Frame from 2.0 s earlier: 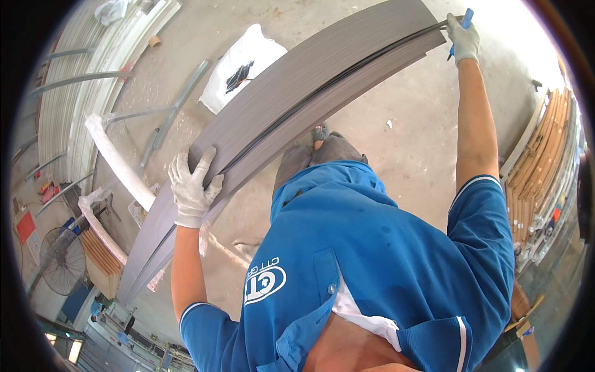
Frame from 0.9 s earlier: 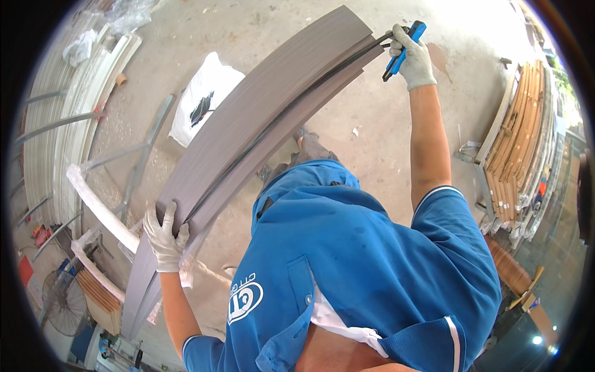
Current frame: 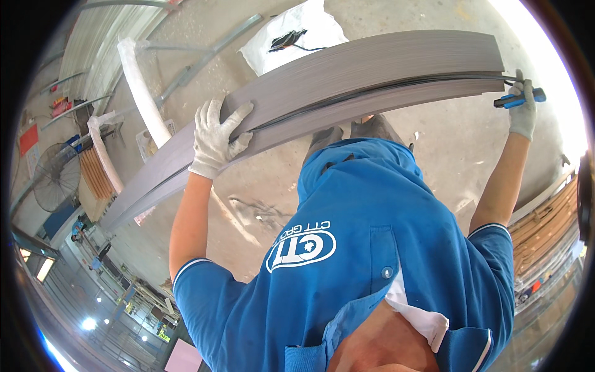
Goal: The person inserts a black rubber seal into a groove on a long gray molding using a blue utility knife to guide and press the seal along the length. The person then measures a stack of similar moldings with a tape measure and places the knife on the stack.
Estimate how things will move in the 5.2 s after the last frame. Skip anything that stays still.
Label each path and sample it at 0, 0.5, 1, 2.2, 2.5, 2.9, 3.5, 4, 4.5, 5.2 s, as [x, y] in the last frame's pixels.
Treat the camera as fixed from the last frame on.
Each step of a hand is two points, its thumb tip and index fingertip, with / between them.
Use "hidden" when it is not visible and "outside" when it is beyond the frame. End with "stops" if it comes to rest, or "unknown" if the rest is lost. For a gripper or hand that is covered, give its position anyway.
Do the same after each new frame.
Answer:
blue utility knife: [519, 99] [525, 100] [522, 105] [519, 83] [519, 94] [518, 68] [510, 58] [508, 58] [508, 59] hidden
long gray and cream molding: [293, 98] [294, 96] [336, 85] [323, 84] [312, 88] [291, 96] [299, 95] [321, 88] [327, 86] [338, 83]
black rubber seal: [325, 102] [325, 101] [355, 96] [342, 93] [339, 99] [325, 105] [330, 111] [342, 108] [345, 103] [365, 97]
left hand: [254, 132]/[247, 104] [252, 131]/[246, 103] [246, 132]/[239, 104] [247, 132]/[241, 106] [252, 132]/[246, 105] [253, 133]/[250, 105] [276, 123]/[276, 94] [299, 114]/[309, 85] [303, 111]/[317, 82] [346, 98]/[361, 70]
right hand: [528, 81]/[522, 75] [541, 86]/[530, 78] [536, 96]/[535, 86] [514, 60]/[514, 67] [516, 67]/[518, 76] [503, 53]/[503, 59] [500, 53]/[494, 51] [497, 51]/[493, 51] stops

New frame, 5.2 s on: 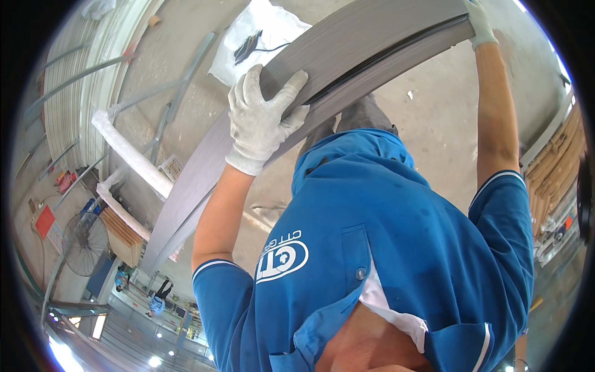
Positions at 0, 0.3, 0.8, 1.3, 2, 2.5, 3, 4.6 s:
blue utility knife: hidden hidden hidden hidden [476, 29] outside [460, 15] [467, 0]
long gray and cream molding: [288, 98] [304, 90] [348, 69] [399, 60] [450, 42] [459, 43] [424, 26] [450, 48]
black rubber seal: [335, 85] [345, 74] [370, 52] [393, 34] [393, 24] [377, 15] [329, 60] [376, 10]
left hand: [302, 107]/[304, 75] [320, 91]/[328, 61] [363, 62]/[376, 35] [412, 33]/[429, 12] [435, 22]/[440, 0] [437, 19]/[435, 1] [373, 57]/[370, 13] [433, 19]/[434, 1]
right hand: outside outside outside outside [469, 2]/[468, 10] outside outside outside

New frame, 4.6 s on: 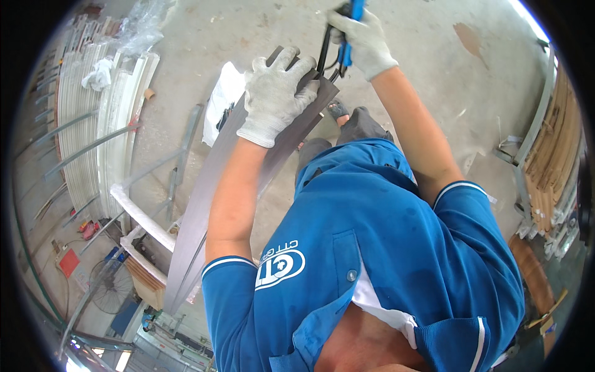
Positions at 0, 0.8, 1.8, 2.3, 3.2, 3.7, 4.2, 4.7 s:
blue utility knife: [351, 33] [364, 60] [354, 5] outside outside [359, 31] [346, 33] outside
long gray and cream molding: [260, 158] [240, 169] [219, 205] [199, 166] stops
black rubber seal: [323, 58] [275, 139] [245, 165] [245, 165] [245, 165] [250, 150] [253, 154] [202, 161]
thin black rubber offcut: hidden hidden hidden hidden hidden [338, 105] [333, 111] outside
left hand: [312, 85]/[309, 64] [246, 180]/[227, 158] [207, 212]/[204, 228] [378, 43]/[336, 42] [354, 62]/[339, 67] [365, 63]/[371, 67] [379, 61]/[379, 67] outside
right hand: [326, 14]/[329, 19] [342, 40]/[344, 45] [331, 0]/outside outside outside [372, 22]/[356, 20] [351, 11]/[349, 9] outside

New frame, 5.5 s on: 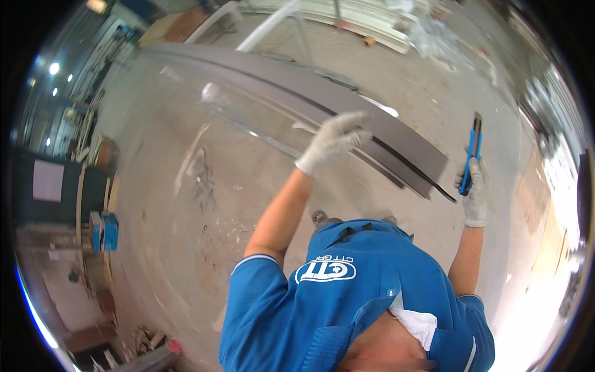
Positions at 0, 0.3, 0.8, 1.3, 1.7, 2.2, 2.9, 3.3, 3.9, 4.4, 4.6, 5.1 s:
blue utility knife: [472, 154] [298, 131] [242, 117] [236, 31] [222, 26] [237, 41] [246, 51] [228, 55] [196, 71] [203, 51] [208, 59] [212, 73]
long gray and cream molding: [297, 95] [297, 95] [297, 95] [297, 95] [297, 95] [273, 70] [271, 81] [259, 90] [244, 96] [251, 67] [255, 67] [261, 80]
black rubber seal: [307, 100] [307, 100] [307, 100] [307, 100] [307, 100] [307, 100] [307, 100] [186, 65] [175, 60] hidden hidden hidden
left hand: [364, 134]/[363, 114] [274, 144]/[289, 129] [230, 115]/[249, 111] [206, 117]/[220, 117] [163, 129]/[173, 128] [169, 74]/[176, 76] [188, 55]/[198, 49] [175, 58]/[186, 51] [158, 66]/[162, 62] [167, 52]/[170, 47] [173, 56]/[174, 52] [183, 49]/[186, 43]
right hand: [470, 161]/[460, 154] [305, 137]/[300, 121] [245, 135]/[237, 113] [223, 37]/[233, 35] [216, 35]/[222, 28] [232, 49]/[239, 47] [235, 59]/[251, 56] [219, 63]/[229, 59] [188, 81]/[197, 69] [200, 59]/[203, 47] [207, 65]/[208, 55] [211, 77]/[213, 70]

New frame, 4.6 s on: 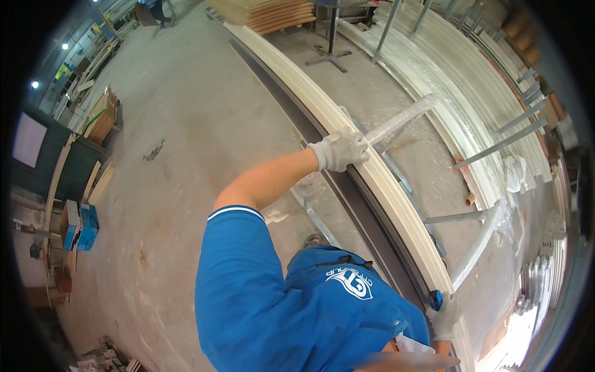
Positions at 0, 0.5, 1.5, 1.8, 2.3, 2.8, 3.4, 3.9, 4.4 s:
blue utility knife: [435, 300] [418, 305] [414, 307] [410, 297] [394, 324] [393, 346] [389, 362] [440, 351] [446, 351]
long gray and cream molding: [377, 177] [373, 195] [373, 227] [392, 256] [421, 280] [431, 282] [393, 235] [395, 196] [399, 203]
left hand: [346, 161]/[355, 157] [380, 173]/[378, 149] [381, 182]/[371, 170] [402, 212]/[393, 197] [441, 267]/[435, 255] [449, 278]/[445, 270] [436, 266]/[429, 251] [416, 215]/[408, 202] [417, 213]/[415, 213]
right hand: [428, 307]/[441, 300] [412, 307]/[421, 303] [407, 309]/[417, 304] [397, 305]/[412, 302] [386, 327]/[393, 328] [385, 350]/[392, 347] [385, 357]/[390, 358] [448, 340]/[441, 343] [450, 342]/[448, 345]

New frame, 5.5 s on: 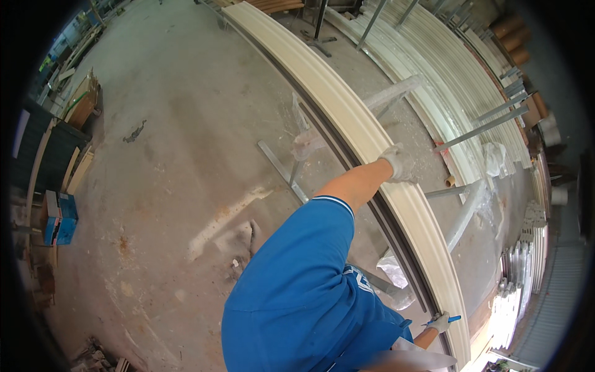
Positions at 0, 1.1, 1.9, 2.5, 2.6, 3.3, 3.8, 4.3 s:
blue utility knife: [446, 321] [414, 329] hidden hidden hidden hidden hidden hidden
long gray and cream molding: [390, 177] [377, 192] [421, 247] [421, 247] [421, 247] [416, 260] [429, 285] [442, 309]
left hand: [406, 179]/[403, 177] [419, 200]/[416, 188] outside outside outside [449, 287]/[444, 277] [456, 293]/[458, 285] [454, 329]/[457, 323]
right hand: [447, 311]/[446, 313] [410, 326]/[410, 325] [293, 371]/[290, 363] [304, 370]/[303, 364] [308, 368]/[307, 362] [327, 361]/[325, 355] [331, 357]/[330, 351] [325, 361]/[324, 356]

